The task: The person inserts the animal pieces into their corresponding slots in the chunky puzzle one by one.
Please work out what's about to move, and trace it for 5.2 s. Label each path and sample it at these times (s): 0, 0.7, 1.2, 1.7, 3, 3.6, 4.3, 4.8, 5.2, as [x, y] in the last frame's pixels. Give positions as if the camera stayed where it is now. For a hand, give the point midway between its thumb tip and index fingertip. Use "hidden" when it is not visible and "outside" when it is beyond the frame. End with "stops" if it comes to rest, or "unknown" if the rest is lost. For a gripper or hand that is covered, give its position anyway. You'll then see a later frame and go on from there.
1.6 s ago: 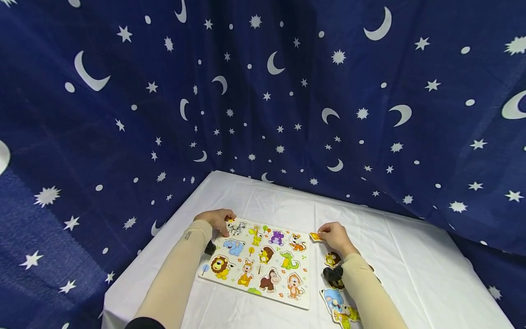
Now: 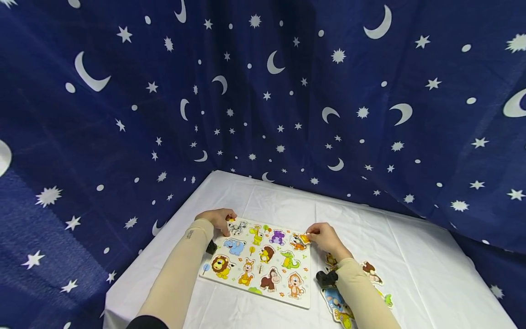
orange kangaroo puzzle piece: [305, 239] [304, 241] [302, 241] [299, 244] [292, 251] [287, 253] [281, 258] [278, 260] [274, 262]
right hand: [314, 238] [311, 239] [310, 239] [306, 239] [296, 246] [290, 250] [282, 254] [279, 258] [276, 259]

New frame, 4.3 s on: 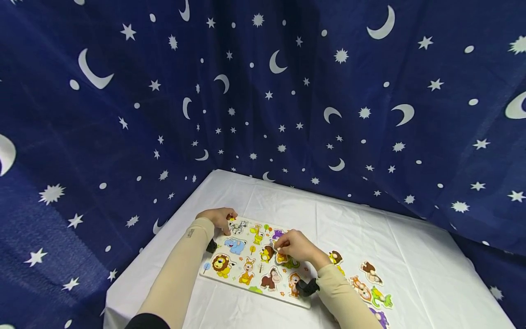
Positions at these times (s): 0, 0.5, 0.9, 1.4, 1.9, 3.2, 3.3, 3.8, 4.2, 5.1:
orange kangaroo puzzle piece: [282, 257] [279, 259] [275, 261] [269, 263] [262, 265] [248, 274] stops
right hand: [283, 253] [280, 257] [277, 258] [269, 261] [263, 262] [250, 273] [250, 273] [251, 273] [250, 273] [294, 261]

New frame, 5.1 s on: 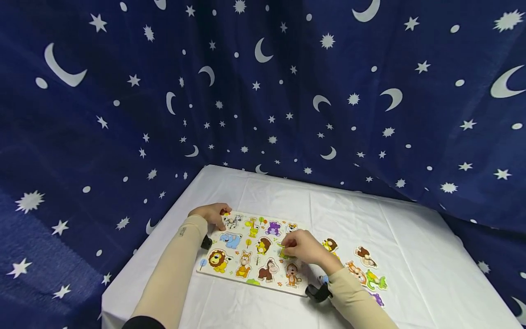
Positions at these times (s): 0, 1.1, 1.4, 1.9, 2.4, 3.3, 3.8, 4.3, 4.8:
lion puzzle piece: [332, 265] [332, 265] [332, 265] [332, 267] [332, 268] [323, 255] [315, 256] [303, 257] [294, 257]
right hand: [289, 253] [337, 267] [338, 270] [340, 272] [339, 272] [327, 259] [319, 259] [306, 258] [297, 259]

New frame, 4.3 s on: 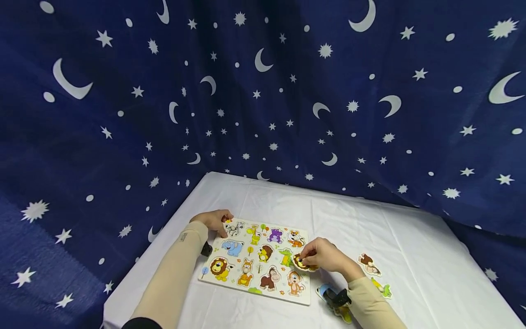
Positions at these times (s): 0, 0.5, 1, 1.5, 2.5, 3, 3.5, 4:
lion puzzle piece: [304, 263] [294, 264] [288, 263] [279, 261] [264, 265] [257, 266] [249, 264] [241, 265]
right hand: [307, 265] [298, 266] [291, 264] [281, 264] [266, 266] [259, 267] [250, 266] [243, 266]

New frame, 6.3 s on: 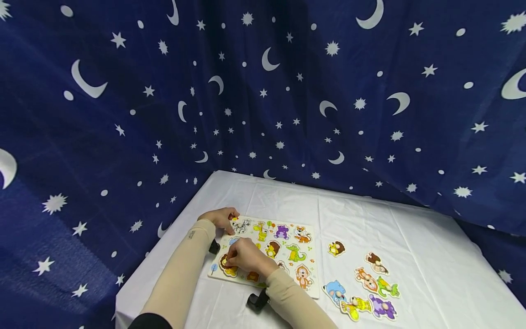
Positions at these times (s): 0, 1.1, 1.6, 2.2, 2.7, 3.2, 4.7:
right hand: [230, 268] [231, 268] [243, 262] [267, 250] [287, 240] [317, 237] [342, 249]

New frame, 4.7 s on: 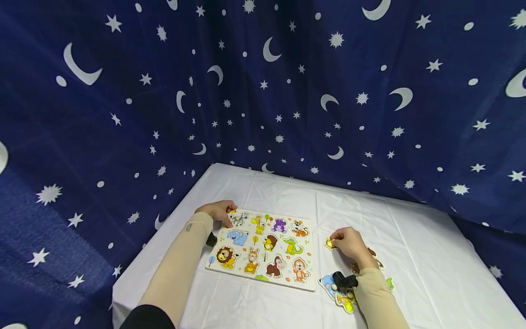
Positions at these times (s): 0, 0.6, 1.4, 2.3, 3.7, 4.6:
brown and yellow hedgehog puzzle piece: [332, 242] [325, 242] [313, 241] [301, 240] [287, 240] [277, 243]
right hand: [340, 244] [332, 243] [319, 242] [308, 242] [293, 241] [285, 242]

